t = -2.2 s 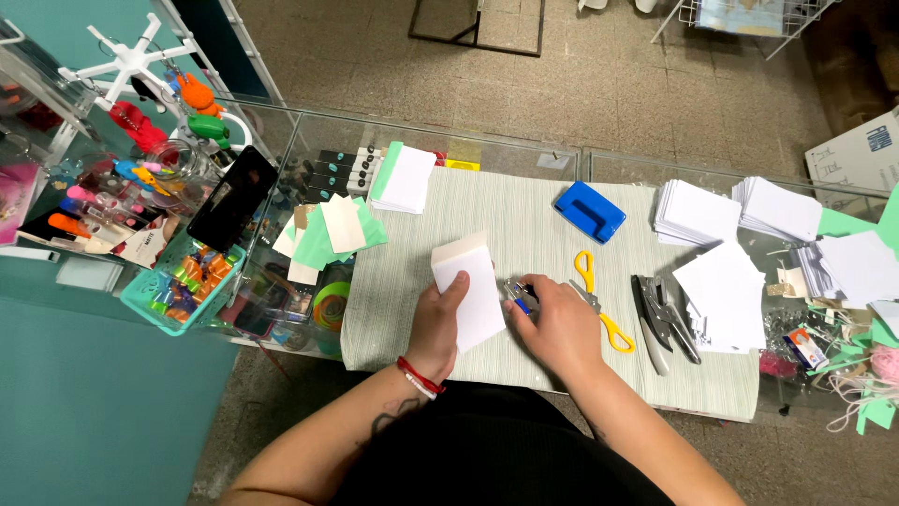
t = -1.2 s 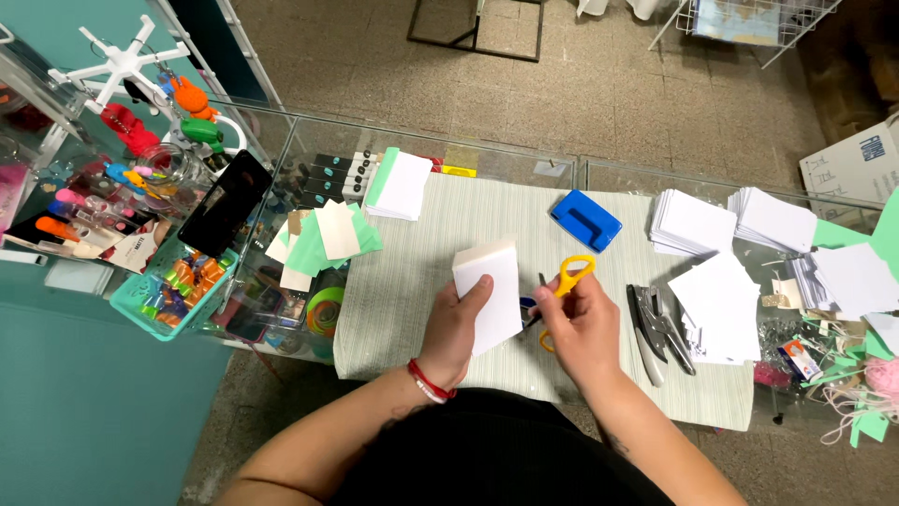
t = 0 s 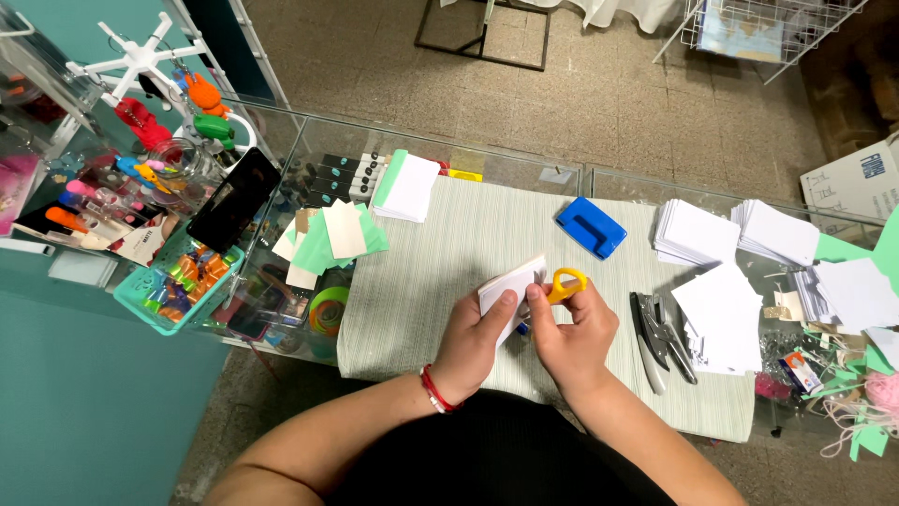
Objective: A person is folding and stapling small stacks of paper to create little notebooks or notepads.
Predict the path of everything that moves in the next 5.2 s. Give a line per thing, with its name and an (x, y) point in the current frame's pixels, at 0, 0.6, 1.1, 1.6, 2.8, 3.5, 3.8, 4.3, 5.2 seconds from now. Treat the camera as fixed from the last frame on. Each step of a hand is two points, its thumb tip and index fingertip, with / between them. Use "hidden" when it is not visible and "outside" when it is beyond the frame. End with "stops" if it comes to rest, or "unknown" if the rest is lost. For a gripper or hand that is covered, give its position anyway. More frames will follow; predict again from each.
white notepad with beige top strip: (511, 295) (508, 297) (512, 304) (513, 304) (492, 303) (506, 305) (517, 314) (547, 337) (549, 340)
yellow-handled scissors: (553, 294) (542, 297) (560, 293) (561, 293) (571, 296) (573, 285) stops
stapled white sheets: hidden hidden hidden hidden hidden hidden (534, 338) (588, 351) (593, 327)
left hand: (516, 282)/(530, 297) (513, 286)/(528, 307) (522, 279)/(529, 309) (523, 281)/(534, 305) (448, 259)/(511, 266) (476, 284)/(514, 252) (493, 289)/(532, 260) (567, 353)/(571, 284) (581, 300)/(563, 267)
right hand: (536, 286)/(545, 295) (526, 297)/(538, 315) (550, 285)/(556, 297) (545, 289)/(556, 306) (563, 312)/(582, 279) (512, 319)/(523, 285) (537, 301)/(535, 300) (562, 307)/(560, 312) (583, 321)/(583, 295)

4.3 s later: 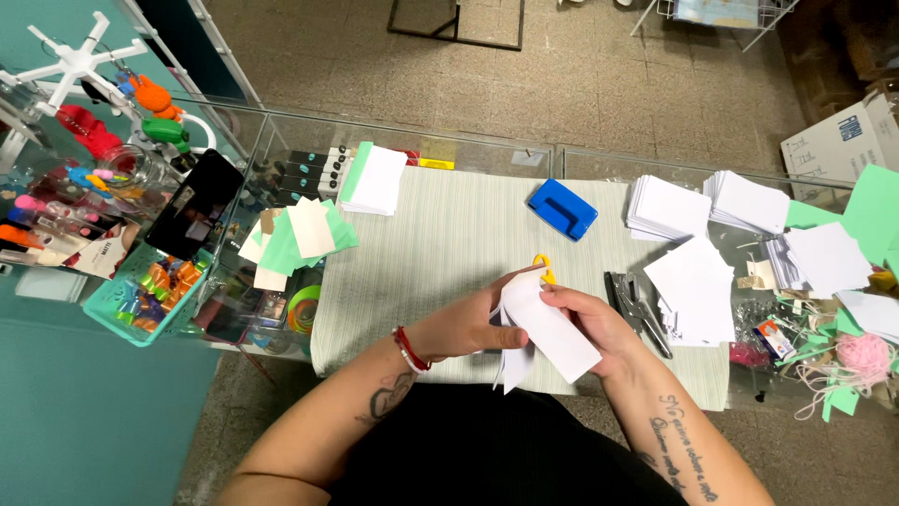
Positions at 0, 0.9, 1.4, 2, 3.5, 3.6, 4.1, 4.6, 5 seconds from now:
white notepad with beige top strip: (517, 323) (521, 326) (529, 315) (494, 324) (549, 289) (536, 293) (508, 297) (429, 301) (421, 292)
stapled white sheets: (559, 335) (564, 309) (542, 297) (543, 306) (585, 269) (576, 275) (577, 279) (598, 270) (562, 276)
left hand: (534, 339)/(540, 268) (548, 284)/(533, 252) (546, 293)/(516, 253) (514, 277)/(500, 318) (564, 358)/(520, 235) (570, 335)/(530, 233) (507, 276)/(516, 280) (431, 271)/(418, 268) (491, 269)/(499, 283)
right hand: (532, 292)/(531, 297) (554, 305)/(554, 279) (545, 315)/(538, 287) (565, 291)/(550, 284) (620, 264)/(610, 253) (605, 270)/(594, 260) (611, 274)/(602, 264) (634, 267)/(625, 257) (598, 282)/(586, 286)

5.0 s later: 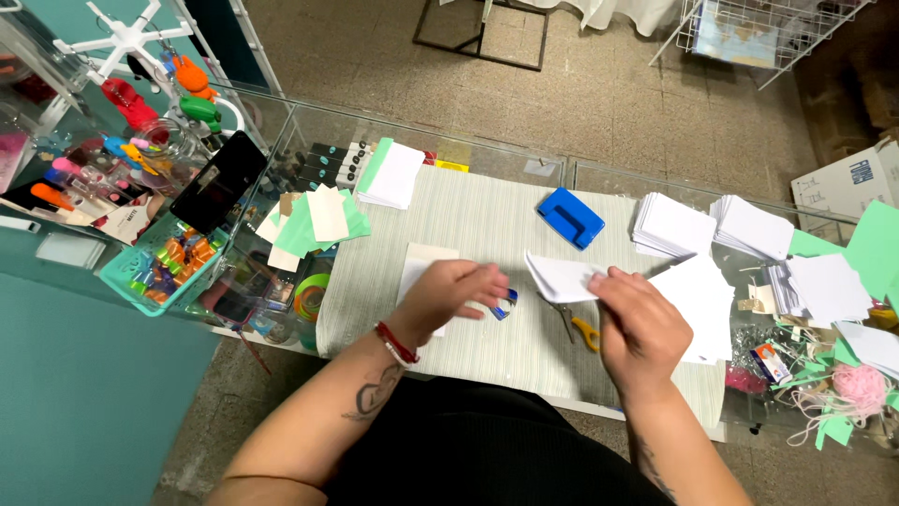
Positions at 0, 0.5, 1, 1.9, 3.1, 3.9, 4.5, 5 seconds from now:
stapled white sheets: (565, 278) (538, 276) (538, 307) (589, 306) (592, 301) (547, 290) (527, 268) (492, 244)
left hand: (497, 266)/(503, 283) (517, 261)/(542, 287) (529, 287)/(533, 305) (572, 274)/(570, 295) (610, 293)/(567, 269) (548, 316)/(542, 323) (536, 300)/(524, 308) (506, 277)/(497, 297)
right hand: (599, 287)/(588, 289) (540, 313)/(537, 298) (552, 305)/(565, 272) (718, 294)/(713, 286) (616, 301)/(618, 292) (571, 325)/(562, 328) (556, 315)/(549, 315) (497, 328)/(515, 291)

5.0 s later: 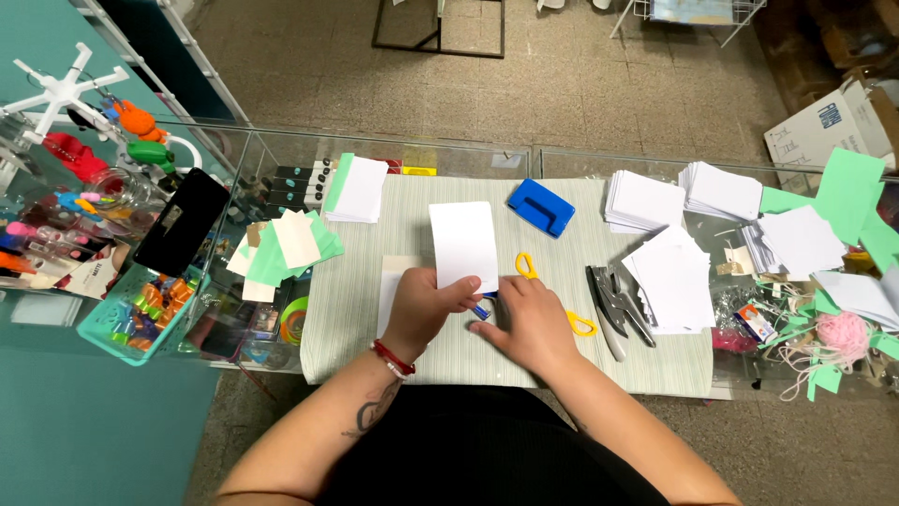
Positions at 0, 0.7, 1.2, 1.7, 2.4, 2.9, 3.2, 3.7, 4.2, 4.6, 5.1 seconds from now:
blue staple remover: (485, 306) (511, 300) (509, 299) (512, 296) (519, 291) (508, 292) (505, 290) (509, 297) (515, 313) (530, 316) (534, 318)
stapled white sheets: (464, 247) (480, 252) (483, 252) (481, 250) (474, 248) (477, 249) (479, 251) (469, 250) (487, 262) (503, 270) (506, 274)
left hand: (481, 278)/(476, 299) (488, 288)/(484, 312) (489, 287)/(484, 314) (488, 286)/(488, 308) (488, 282)/(491, 299) (484, 285)/(479, 308) (484, 286)/(479, 310) (495, 279)/(486, 277) (502, 291)/(500, 288) (517, 296)/(516, 296) (525, 294)/(522, 301)
right hand: (482, 328)/(496, 289) (501, 315)/(506, 280) (503, 315)/(502, 282) (501, 310)/(505, 276) (509, 306)/(512, 273) (500, 308)/(501, 271) (500, 301)/(500, 270) (511, 298)/(501, 281) (527, 312)/(507, 306) (546, 322)/(527, 313) (541, 326)/(536, 317)

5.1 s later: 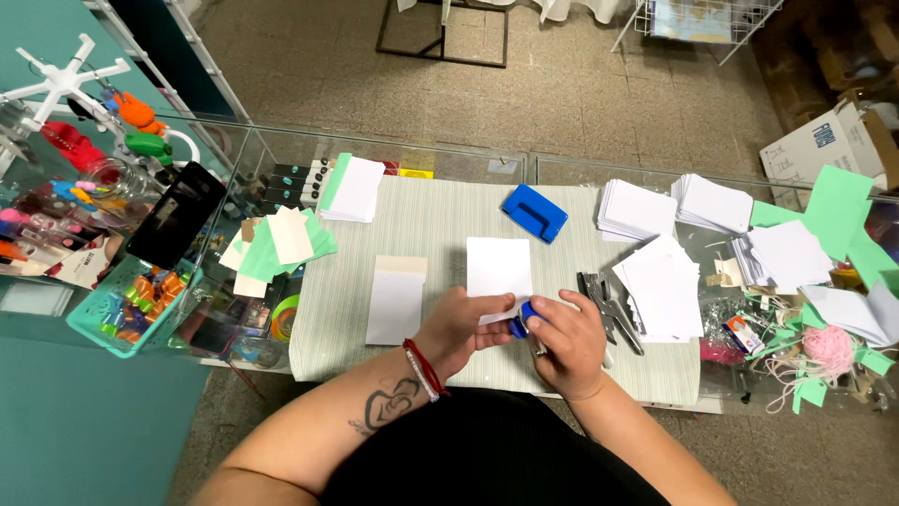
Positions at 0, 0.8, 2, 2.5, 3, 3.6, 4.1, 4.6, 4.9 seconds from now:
white notepad with beige top strip: (396, 299) (396, 299) (396, 299) (396, 299) (396, 299) (396, 299) (396, 299) (405, 292) (417, 309)
blue staple remover: (525, 322) (510, 312) hidden hidden hidden (503, 310) (503, 310) (503, 310) hidden
stapled white sheets: (499, 277) (485, 256) (657, 293) (654, 297) (643, 294) hidden hidden hidden hidden
left hand: (516, 297)/(514, 304) (504, 276)/(489, 288) (640, 251)/(675, 259) (635, 265)/(674, 263) (616, 255)/(617, 251) (639, 294)/(620, 261) (594, 290)/(580, 250) (408, 304)/(370, 266) (407, 298)/(393, 258)
right hand: (532, 330)/(527, 321) (521, 312)/(520, 299) (709, 324)/(706, 305) (670, 296)/(683, 285) (657, 303)/(676, 298) (695, 293)/(722, 272) (664, 298)/(708, 256) (501, 303)/(498, 266) (451, 311)/(435, 286)

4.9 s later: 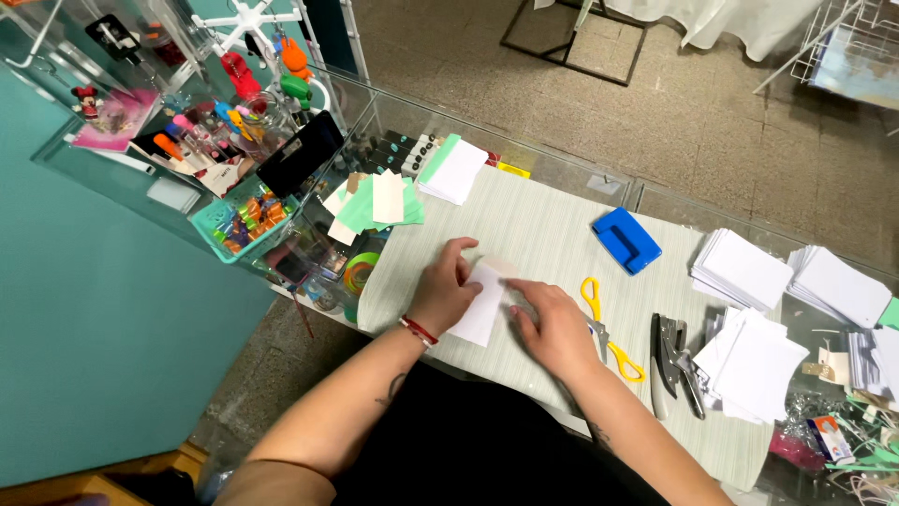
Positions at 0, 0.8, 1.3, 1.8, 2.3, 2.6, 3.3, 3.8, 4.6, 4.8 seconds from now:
white notepad with beige top strip: (482, 301) (522, 310) (522, 295) (545, 328) (542, 339) (544, 343) (551, 352) (551, 358) (553, 365) (557, 367)
blue staple remover: hidden hidden (574, 330) (568, 311) (578, 315) (585, 316) (598, 323) (594, 329) (600, 331) (612, 330)
left hand: (476, 288)/(473, 246) (531, 291)/(530, 292) (514, 274)/(510, 277) (536, 299)/(541, 298) (539, 308)/(550, 306) (542, 307)/(552, 311) (551, 309)/(554, 328) (550, 313)/(550, 334) (555, 317)/(566, 328) (556, 319)/(567, 334)
right hand: (514, 313)/(505, 285) (548, 295)/(554, 293) (565, 343)/(583, 327) (547, 327)/(575, 296) (552, 329)/(580, 297) (555, 326)/(582, 296) (568, 339)/(601, 302) (560, 341)/(592, 308) (569, 348)/(600, 316) (589, 350)/(607, 313)

